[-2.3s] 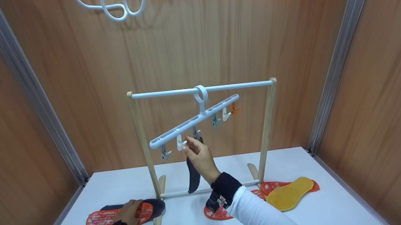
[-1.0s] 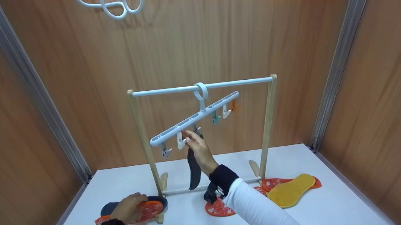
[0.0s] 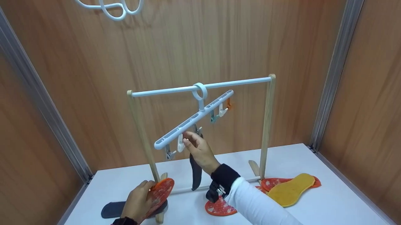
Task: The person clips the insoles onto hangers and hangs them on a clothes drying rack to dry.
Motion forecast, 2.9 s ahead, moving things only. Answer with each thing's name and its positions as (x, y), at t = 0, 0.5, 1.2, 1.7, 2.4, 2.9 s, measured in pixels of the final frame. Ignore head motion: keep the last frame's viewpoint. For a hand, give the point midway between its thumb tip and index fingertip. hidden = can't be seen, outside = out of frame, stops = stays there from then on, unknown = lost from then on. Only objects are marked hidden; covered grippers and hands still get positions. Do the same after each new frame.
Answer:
orange-red patterned insole: (155, 199) (163, 196) (175, 192) (178, 187) (183, 185) (186, 184)
left hand: (153, 192) (158, 184) (169, 179) (171, 174) (173, 170) (175, 168)

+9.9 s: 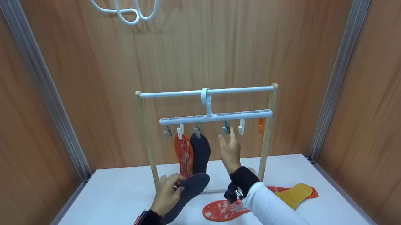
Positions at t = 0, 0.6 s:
dark navy insole: (184, 196) (198, 194)
left hand: (181, 185) (193, 183)

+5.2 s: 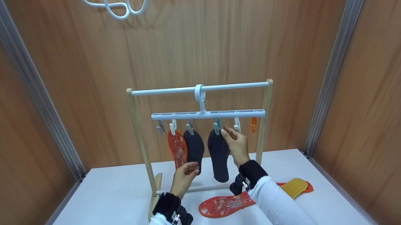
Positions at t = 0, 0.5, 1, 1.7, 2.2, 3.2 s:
orange-red patterned insole: (230, 204) (230, 204) (230, 204) (229, 201) (230, 201) (198, 198)

